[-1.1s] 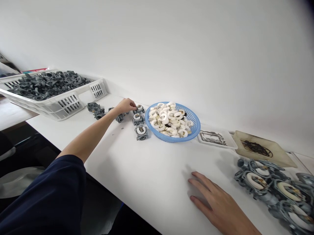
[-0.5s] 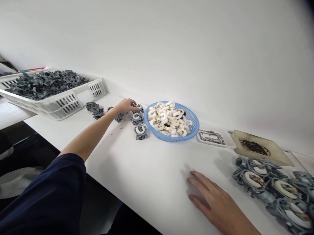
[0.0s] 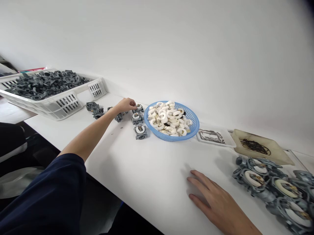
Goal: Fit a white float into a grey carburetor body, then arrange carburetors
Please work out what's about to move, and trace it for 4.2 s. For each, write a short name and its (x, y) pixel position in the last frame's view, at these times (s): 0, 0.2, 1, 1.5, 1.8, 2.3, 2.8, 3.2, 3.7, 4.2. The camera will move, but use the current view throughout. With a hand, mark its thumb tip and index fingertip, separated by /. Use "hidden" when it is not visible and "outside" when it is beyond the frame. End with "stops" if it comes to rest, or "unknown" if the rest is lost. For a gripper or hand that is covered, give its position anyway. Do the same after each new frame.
left hand: (136, 108)/(136, 107) (137, 108)/(136, 107) (137, 109)/(135, 108) (138, 112)/(137, 104) (139, 111)/(137, 104) (128, 107)/(125, 105) (128, 112)/(128, 104) (128, 111)/(126, 104) (118, 116)/(118, 111) (122, 114)/(118, 110)

